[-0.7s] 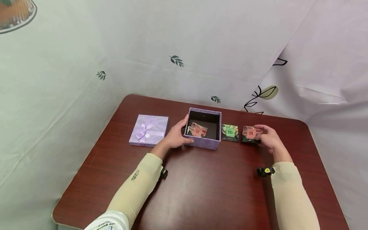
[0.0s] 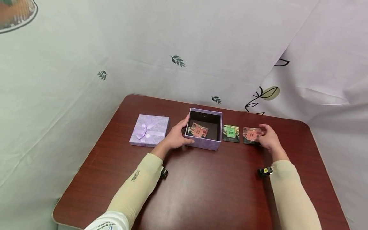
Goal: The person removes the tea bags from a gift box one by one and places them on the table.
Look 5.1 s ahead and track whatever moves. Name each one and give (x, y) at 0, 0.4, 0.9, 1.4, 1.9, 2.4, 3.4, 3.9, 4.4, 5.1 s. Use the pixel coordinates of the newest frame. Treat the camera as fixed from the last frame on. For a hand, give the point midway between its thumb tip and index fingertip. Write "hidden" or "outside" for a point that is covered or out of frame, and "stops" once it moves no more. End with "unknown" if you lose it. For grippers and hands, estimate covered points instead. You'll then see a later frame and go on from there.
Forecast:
right hand: (258, 133) (260, 135) (262, 134) (256, 125) (246, 120) (231, 115) (203, 122) (199, 125) (197, 128) (195, 130)

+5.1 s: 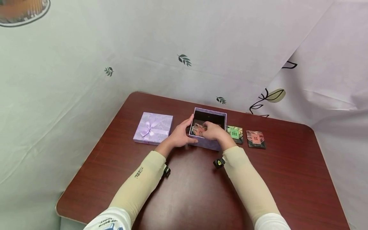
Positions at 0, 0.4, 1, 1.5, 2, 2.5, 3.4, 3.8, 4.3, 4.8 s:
red tea bag: (199, 130) (199, 131) (198, 129) (197, 128) (199, 127) (203, 124) (210, 122) (213, 122) (217, 123) (223, 123)
right hand: (199, 130) (198, 129) (196, 127) (195, 128) (197, 125) (201, 122) (210, 120) (212, 120) (217, 121) (224, 122)

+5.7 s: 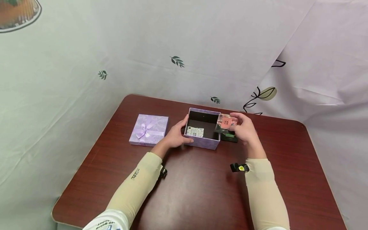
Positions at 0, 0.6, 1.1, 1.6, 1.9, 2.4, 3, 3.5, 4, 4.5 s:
red tea bag: (227, 124) (231, 126) (237, 126) (244, 129) (248, 131) (252, 132) (257, 135) (261, 136) (268, 138) (271, 140)
right hand: (228, 121) (235, 124) (241, 125) (249, 128) (252, 129) (257, 130) (263, 133) (268, 134) (274, 136) (277, 137)

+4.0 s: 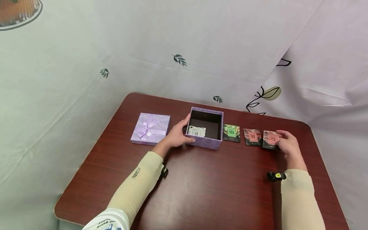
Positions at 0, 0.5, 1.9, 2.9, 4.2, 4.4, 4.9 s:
right hand: (278, 137) (281, 138) (285, 139) (269, 117) (238, 110) (232, 110) (220, 112)

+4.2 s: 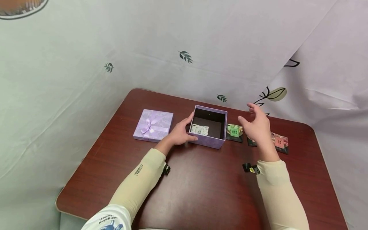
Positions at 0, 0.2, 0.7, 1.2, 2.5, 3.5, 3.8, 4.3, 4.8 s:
right hand: (243, 110) (238, 110) (225, 112) (216, 115) (202, 121) (198, 126) stops

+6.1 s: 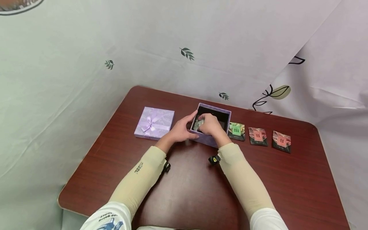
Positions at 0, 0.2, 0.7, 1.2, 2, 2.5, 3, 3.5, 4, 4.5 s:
white tea bag: (198, 125) (199, 124) (203, 121) (208, 120) (214, 121) (222, 123) (233, 128) (238, 132) (242, 138) (242, 145)
right hand: (196, 124) (197, 124) (201, 120) (205, 118) (212, 119) (221, 121) (232, 126) (238, 132) (243, 137) (242, 144)

